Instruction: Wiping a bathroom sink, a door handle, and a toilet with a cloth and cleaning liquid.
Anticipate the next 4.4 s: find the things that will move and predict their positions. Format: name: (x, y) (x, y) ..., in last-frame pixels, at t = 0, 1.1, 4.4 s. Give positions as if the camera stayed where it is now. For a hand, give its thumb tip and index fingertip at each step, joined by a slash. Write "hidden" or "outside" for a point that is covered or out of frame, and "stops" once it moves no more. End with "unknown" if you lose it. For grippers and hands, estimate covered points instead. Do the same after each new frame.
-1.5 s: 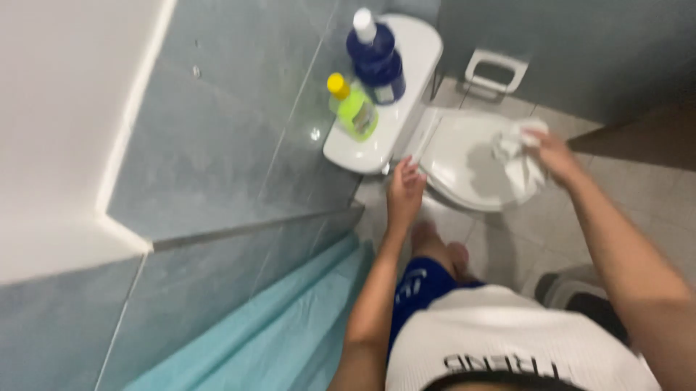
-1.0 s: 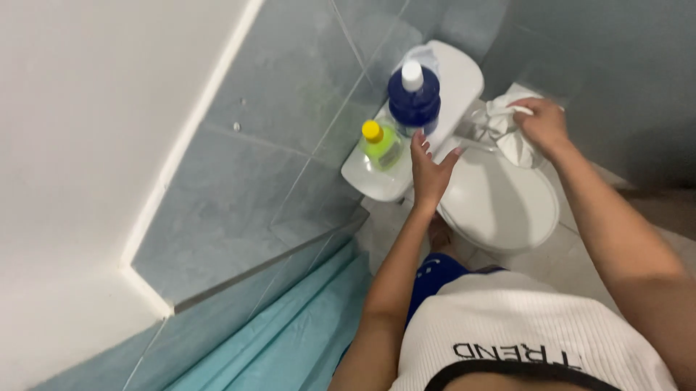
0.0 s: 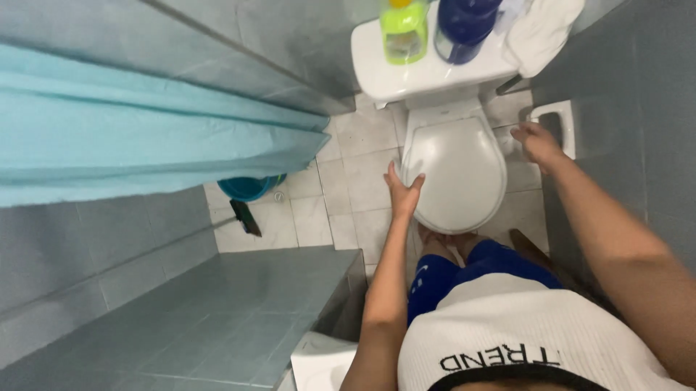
white toilet lid: (455, 174) (453, 177) (460, 105)
large blue cleaner bottle: (465, 24) (465, 24) outside
left hand: (422, 176)/(388, 163) (422, 213)/(421, 214) (508, 5)/outside
right hand: (512, 132)/(520, 126) (496, 198)/(501, 202) outside

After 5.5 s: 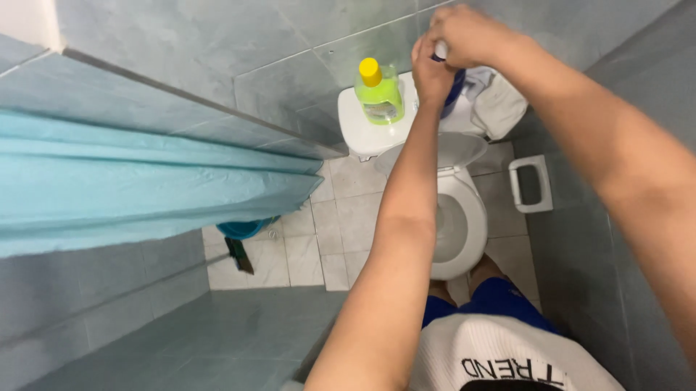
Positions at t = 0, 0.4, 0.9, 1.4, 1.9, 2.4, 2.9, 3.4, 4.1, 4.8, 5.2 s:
large blue cleaner bottle: (450, 76) (448, 65) (445, 59) (440, 62) (437, 65) (459, 68) (467, 54) (477, 179) (423, 313) (437, 349) (436, 342)
white bottle cap: (442, 49) (440, 42) (505, 47) (489, 58) (501, 52) stops
left hand: (461, 52)/(436, 32) (469, 64)/(434, 34) (472, 74)/(417, 50) (465, 87)/(417, 59) (437, 104)/(414, 73) (412, 93)/(424, 95) (426, 67)/(441, 66) (426, 174)/(449, 171) (397, 311)/(414, 299) (413, 360)/(432, 346) (412, 359)/(433, 349)
right hand: (447, 53)/(430, 43) (439, 55)/(439, 36) (501, 56)/(505, 31) (484, 76)/(490, 37) (432, 85)/(439, 27) (463, 31)/(460, 26) (467, 22)/(468, 15) (473, 151)/(472, 143) (416, 291)/(411, 287) (422, 303)/(415, 300) (422, 296)/(415, 294)

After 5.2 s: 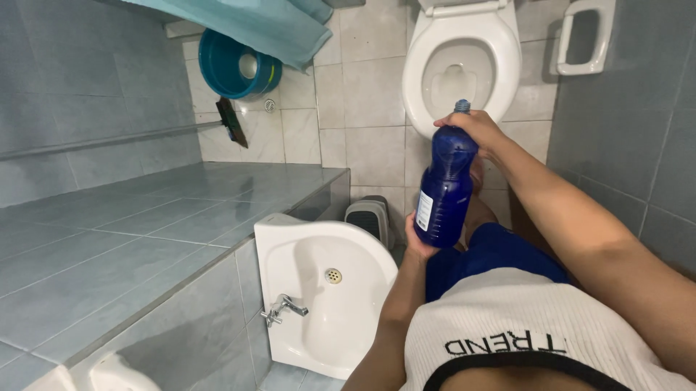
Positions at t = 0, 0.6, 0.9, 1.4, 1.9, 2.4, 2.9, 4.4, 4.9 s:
large blue cleaner bottle: (447, 184) (442, 174) (439, 169) (458, 135) outside outside outside outside outside
left hand: (414, 208)/(439, 200) (412, 200)/(436, 192) (408, 194)/(432, 187) (414, 146)/(436, 139) outside outside outside outside outside
right hand: (447, 120)/(437, 122) (443, 109)/(440, 113) (436, 107)/(433, 111) (464, 87)/(461, 83) outside outside outside outside outside

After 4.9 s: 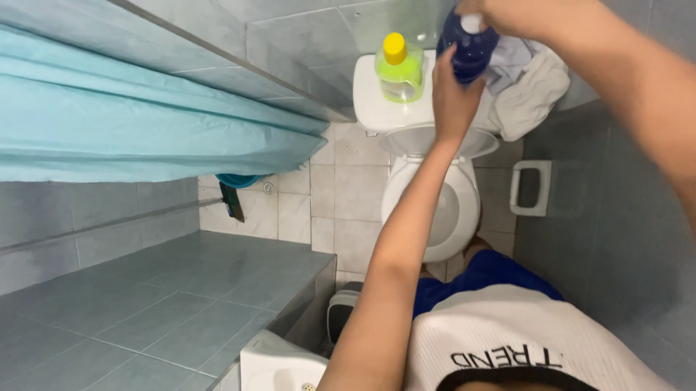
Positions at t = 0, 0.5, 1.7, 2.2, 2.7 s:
large blue cleaner bottle: (468, 46) (480, 43) (479, 48) (479, 49) (441, 82)
left hand: (484, 77)/(452, 48) (498, 50)/(462, 2) (498, 59)/(466, 8) (499, 57)/(458, 16) (401, 128)/(397, 102)
right hand: (469, 16)/(476, 15) outside/(478, 8) (484, 43)/(477, 16) (454, 18)/(467, 20) unknown

